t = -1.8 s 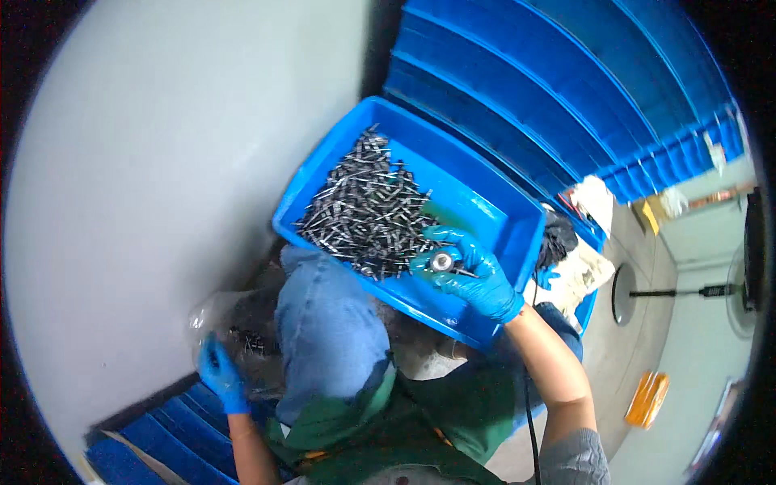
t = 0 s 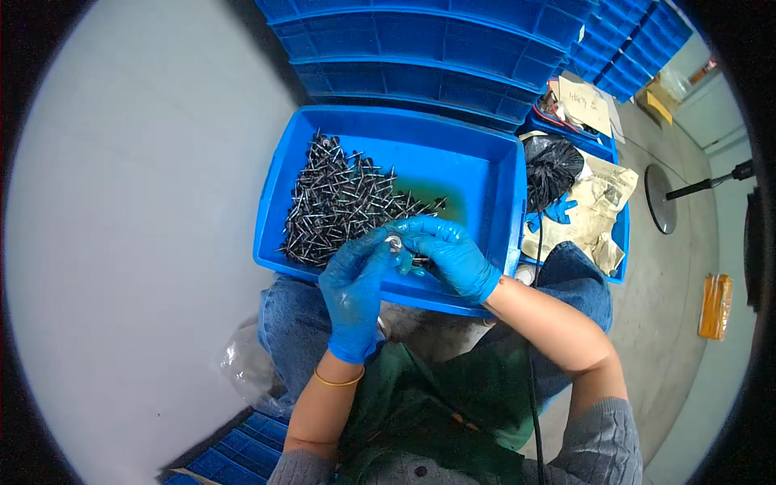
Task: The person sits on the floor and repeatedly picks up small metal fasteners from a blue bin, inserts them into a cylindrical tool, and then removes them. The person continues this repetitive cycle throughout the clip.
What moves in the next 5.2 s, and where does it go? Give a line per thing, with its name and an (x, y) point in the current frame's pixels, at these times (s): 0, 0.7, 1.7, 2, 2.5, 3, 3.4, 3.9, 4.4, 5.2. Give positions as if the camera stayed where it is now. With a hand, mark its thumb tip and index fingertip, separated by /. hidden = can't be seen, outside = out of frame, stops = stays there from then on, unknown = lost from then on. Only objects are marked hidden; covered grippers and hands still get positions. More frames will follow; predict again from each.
metal fastener with round disc: (393, 244) (389, 240) (357, 279) hidden hidden hidden hidden hidden hidden hidden
metal fastener with round disc: hidden hidden hidden hidden (366, 242) (397, 241) hidden hidden hidden hidden
metal fastener with round disc: hidden hidden hidden hidden hidden hidden hidden hidden (366, 232) (372, 248)
left hand: (387, 250)/(386, 235) (388, 252)/(385, 233) (352, 270)/(349, 261) (346, 264)/(343, 251) (370, 262)/(361, 242) (369, 264)/(366, 250) (361, 268)/(360, 256) (348, 267)/(345, 255) (359, 259)/(335, 240) (382, 268)/(346, 244)
right hand: (409, 244)/(391, 230) (403, 248)/(391, 232) (351, 213)/(355, 207) (346, 211)/(350, 208) (373, 225)/(365, 242) (394, 214)/(387, 225) (346, 226)/(338, 214) (329, 212)/(333, 211) (370, 224)/(361, 230) (377, 237)/(365, 245)

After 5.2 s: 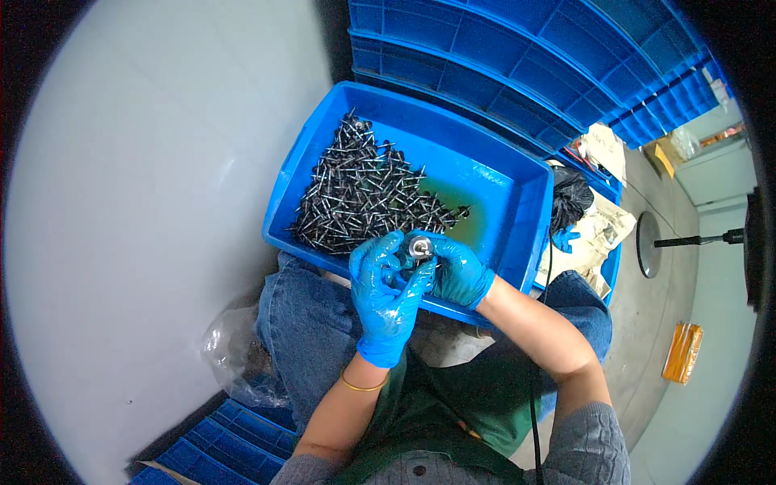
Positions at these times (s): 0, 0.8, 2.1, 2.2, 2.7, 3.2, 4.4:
metal fastener with round disc: (420, 247) (410, 259) (375, 258) (375, 258) (375, 256) (385, 276) hidden
metal fastener with round disc: hidden hidden hidden hidden hidden (458, 234) (420, 268)
left hand: (427, 270)/(399, 239) (399, 251)/(414, 252) (372, 254)/(378, 251) (371, 254)/(377, 251) (373, 253)/(375, 250) (379, 255)/(389, 262) (408, 260)/(416, 257)
right hand: (423, 237)/(408, 242) (424, 270)/(412, 250) (362, 192)/(366, 190) (366, 194)/(367, 193) (387, 183)/(386, 184) (466, 229)/(451, 236) (437, 288)/(429, 252)

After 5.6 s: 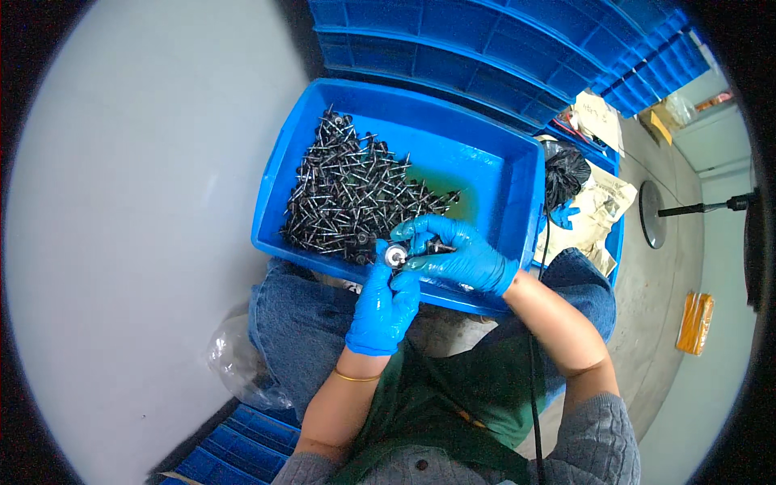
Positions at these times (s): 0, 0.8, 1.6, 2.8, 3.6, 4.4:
metal fastener with round disc: (395, 256) (395, 279) hidden hidden hidden hidden
metal fastener with round disc: hidden hidden (377, 199) (416, 246) (399, 242) (384, 281)
left hand: (379, 247)/(395, 256) (376, 247)/(397, 243) (357, 246)/(358, 232) (408, 252)/(409, 236) (387, 244)/(392, 247) (369, 256)/(383, 255)
right hand: (415, 268)/(401, 241) (418, 195)/(407, 196) (386, 189)/(378, 203) (418, 233)/(406, 243) (410, 242)/(394, 235) (377, 214)/(369, 203)

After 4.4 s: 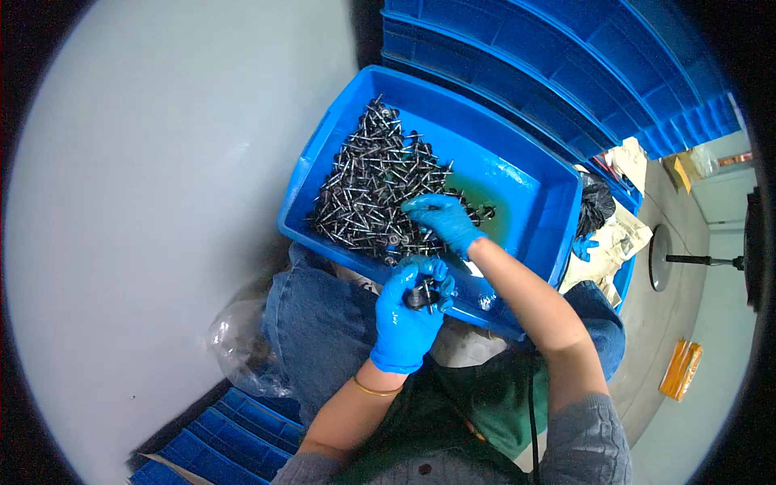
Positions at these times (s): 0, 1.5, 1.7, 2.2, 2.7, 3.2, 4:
metal fastener with round disc: hidden (435, 230) (437, 238) (437, 265) (443, 265) (398, 275) hidden
left hand: (413, 265)/(427, 267) (427, 255)/(418, 237) (419, 253)/(419, 241) (425, 259)/(442, 257) (434, 259)/(442, 262) (393, 248)/(400, 243) (387, 249)/(389, 232)
right hand: (413, 218)/(406, 205) (444, 214)/(434, 226) (452, 229)/(442, 227) (462, 273)/(446, 260) (461, 255)/(448, 256) (467, 215)/(447, 218) (405, 222)/(398, 208)

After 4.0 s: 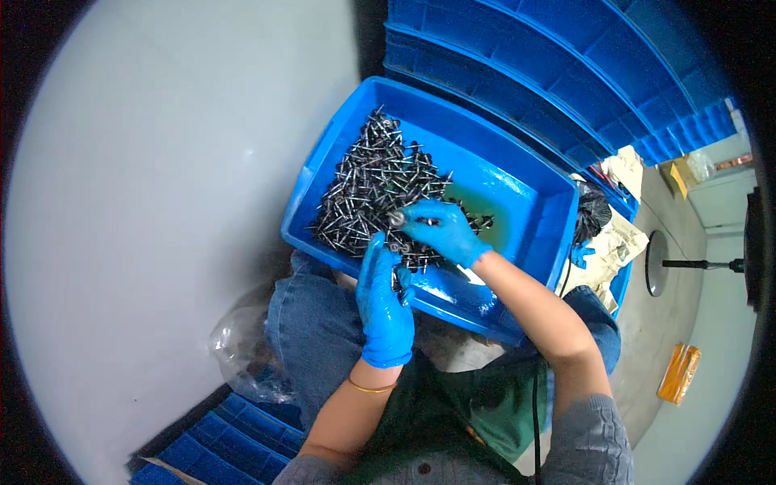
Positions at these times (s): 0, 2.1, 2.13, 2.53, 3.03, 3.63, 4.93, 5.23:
metal fastener with round disc: (396, 218) (459, 271) (459, 271) (648, 275) hidden hidden hidden hidden
left hand: (391, 256)/(394, 240) (444, 278)/(445, 260) (442, 278)/(444, 260) (429, 274)/(434, 258) (410, 252)/(406, 236) (406, 270)/(405, 250) (450, 273)/(449, 249) (458, 276)/(458, 257)
right hand: (408, 231)/(401, 217) (464, 282)/(460, 265) (463, 282)/(459, 265) (633, 283)/(636, 267) (544, 355)/(542, 355) (612, 345)/(607, 340) (466, 264)/(461, 249) (480, 278)/(477, 261)

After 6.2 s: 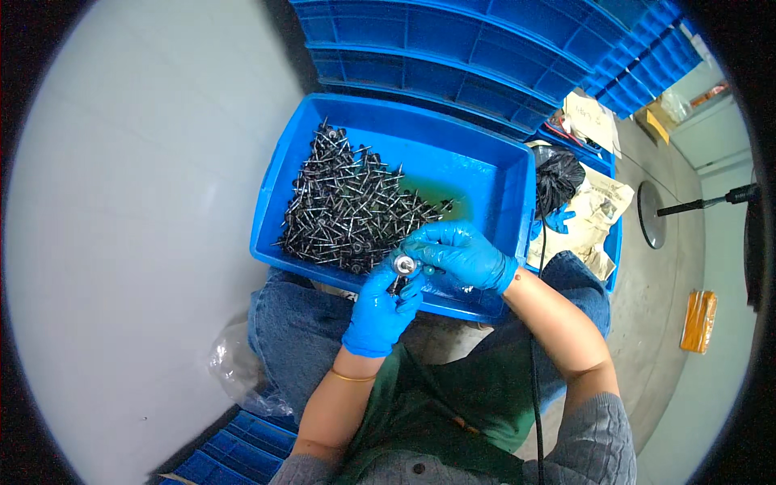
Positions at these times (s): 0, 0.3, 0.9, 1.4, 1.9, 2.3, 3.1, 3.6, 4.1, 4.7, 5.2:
metal fastener with round disc: hidden hidden hidden hidden hidden hidden (350, 211) (376, 227) (375, 242) hidden hidden
left hand: (401, 261)/(406, 270) (403, 261)/(409, 268) (389, 256)/(402, 260) (389, 255)/(400, 255) (385, 254)/(398, 252) (378, 250)/(386, 243) (341, 247)/(335, 231) (377, 250)/(353, 223) (366, 247)/(362, 234) (337, 253)/(333, 241) (332, 251)/(324, 237)
right hand: (412, 259)/(401, 252) (413, 258)/(405, 256) (412, 264)/(394, 249) (419, 244)/(401, 236) (414, 254)/(394, 240) (390, 213)/(375, 220) (354, 196)/(349, 210) (378, 215)/(370, 223) (377, 223)/(371, 237) (314, 200)/(317, 190) (348, 202)/(343, 213)

